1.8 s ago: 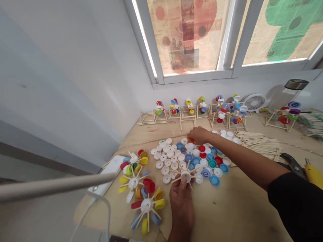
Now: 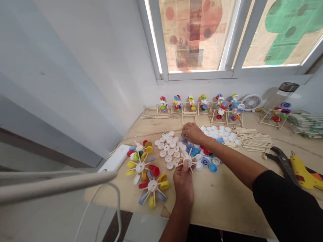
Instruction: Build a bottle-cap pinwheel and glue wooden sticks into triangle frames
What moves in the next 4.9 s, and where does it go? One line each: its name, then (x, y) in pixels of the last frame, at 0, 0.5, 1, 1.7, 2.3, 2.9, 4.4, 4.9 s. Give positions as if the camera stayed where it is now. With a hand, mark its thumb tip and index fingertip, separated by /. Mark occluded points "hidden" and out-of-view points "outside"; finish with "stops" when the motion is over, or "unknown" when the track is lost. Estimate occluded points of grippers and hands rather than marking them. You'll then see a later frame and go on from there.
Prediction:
white cap hub with wooden spokes: (187, 161) (187, 163) (189, 172) (190, 172) (191, 171) (196, 170) (187, 193) (188, 179)
left hand: (187, 163)/(186, 161) (187, 164)/(187, 163) (187, 174)/(188, 173) (188, 174)/(188, 173) (190, 174)/(189, 173) (194, 172)/(194, 171) (184, 194)/(186, 192) (185, 181)/(187, 181)
right hand: (185, 137)/(185, 137) (206, 151)/(204, 151) (201, 142)/(201, 141) (198, 140)/(199, 137) (213, 135)/(212, 138) (220, 148)/(220, 150) (187, 151)/(187, 150) (206, 174)/(204, 174)

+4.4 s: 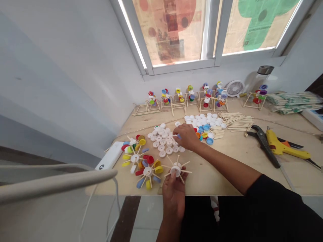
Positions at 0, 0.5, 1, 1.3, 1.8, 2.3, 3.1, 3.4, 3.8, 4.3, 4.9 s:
white cap hub with wooden spokes: (176, 171) (176, 160) (181, 152) stops
left hand: (173, 172)/(175, 171) (174, 162)/(175, 162) (179, 155)/(180, 154) (180, 155)/(181, 154) (182, 153)/(182, 152) (181, 153)/(181, 152) stops
right hand: (176, 138)/(176, 137) (194, 155)/(193, 156) (207, 155)/(203, 154) (208, 157)/(206, 158) (215, 150)/(210, 146) (214, 136)/(211, 133) (201, 128)/(202, 124) (208, 123)/(210, 119) (206, 123)/(207, 119) (206, 123)/(208, 120) (212, 128)/(212, 130)

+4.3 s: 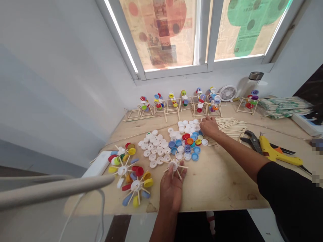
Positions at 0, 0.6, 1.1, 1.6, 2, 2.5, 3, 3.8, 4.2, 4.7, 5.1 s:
white cap hub with wooden spokes: (173, 166) (174, 164) (175, 160) (178, 159) (177, 162) (181, 158) (169, 169) (160, 170) (159, 161) (161, 164) (162, 155)
light blue bottle cap: (200, 133) (203, 138) (206, 155) (197, 163) (199, 165) (194, 165) (198, 173) stops
left hand: (172, 167)/(173, 166) (172, 166)/(173, 165) (174, 162)/(174, 161) (176, 160)/(175, 159) (176, 162)/(176, 162) (178, 159)/(178, 159) (167, 170)/(167, 170) (158, 172)/(160, 172) (157, 163)/(157, 164) (159, 165)/(160, 164) (161, 159)/(162, 159)
right hand: (200, 129)/(201, 126) (205, 135)/(205, 137) (209, 153)/(208, 155) (199, 161)/(198, 162) (200, 162)/(199, 163) (196, 163)/(196, 165) (198, 170)/(198, 171) stops

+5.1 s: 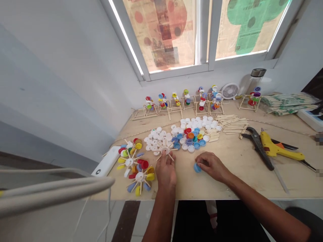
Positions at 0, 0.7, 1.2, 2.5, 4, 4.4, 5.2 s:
white cap hub with wooden spokes: (165, 149) (185, 161) (196, 165) (197, 171) (189, 160) (187, 159) (186, 159)
light blue bottle cap: (197, 167) (207, 163) (207, 163) (209, 165) (205, 162) stops
yellow hot glue gun: (270, 145) (270, 145) (270, 145) (270, 145) hidden (226, 168) (214, 169)
left hand: (164, 152)/(165, 152) (187, 164)/(183, 160) (198, 172)/(196, 165) (197, 177)/(195, 168) (190, 165)/(185, 157) stops
right hand: (198, 164)/(198, 167) (208, 159)/(206, 156) (198, 170)/(196, 162) (214, 171)/(211, 162) unknown

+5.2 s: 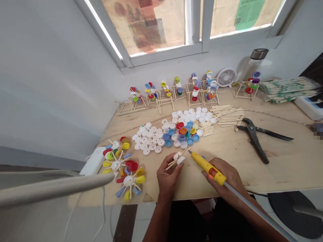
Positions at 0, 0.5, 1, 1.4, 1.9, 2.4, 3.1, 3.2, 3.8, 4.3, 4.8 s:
yellow hot glue gun: (208, 168) (212, 167) (216, 172) (219, 171) (213, 170) (212, 168) (213, 167) (214, 166) (214, 167) (225, 166) (269, 143)
right hand: (206, 172)/(208, 173) (211, 171)/(214, 174) (212, 177)/(216, 179) (214, 177)/(219, 180) (209, 175)/(214, 178) (209, 173)/(215, 176) (208, 172)/(216, 176) (209, 171)/(217, 176) (209, 171)/(218, 176) (220, 171)/(224, 172) (268, 148)/(266, 139)

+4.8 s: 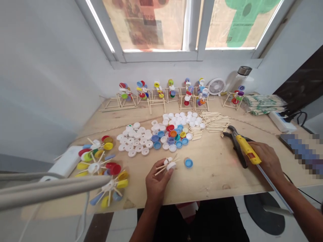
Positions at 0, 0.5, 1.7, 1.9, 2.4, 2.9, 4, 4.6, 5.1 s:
white cap hub with wooden spokes: (170, 164) (170, 163) (167, 167) (168, 167) (168, 168) (168, 170) (162, 167) (159, 166) (165, 167)
light blue bottle cap: (189, 163) (189, 163) (186, 158) (182, 159) (180, 161) (179, 163) (172, 159) (168, 158) (177, 161)
left hand: (171, 170)/(166, 161) (172, 169)/(166, 160) (168, 173)/(166, 166) (169, 173)/(167, 166) (170, 174)/(167, 165) (170, 176)/(167, 166) (163, 170)/(161, 168) (159, 170)/(156, 167) (167, 174)/(164, 167)
right hand: (247, 154)/(246, 146) (247, 151)/(243, 143) (188, 164)/(183, 153) (183, 165)/(177, 154) (182, 167)/(174, 158) (180, 169)/(173, 160) unknown

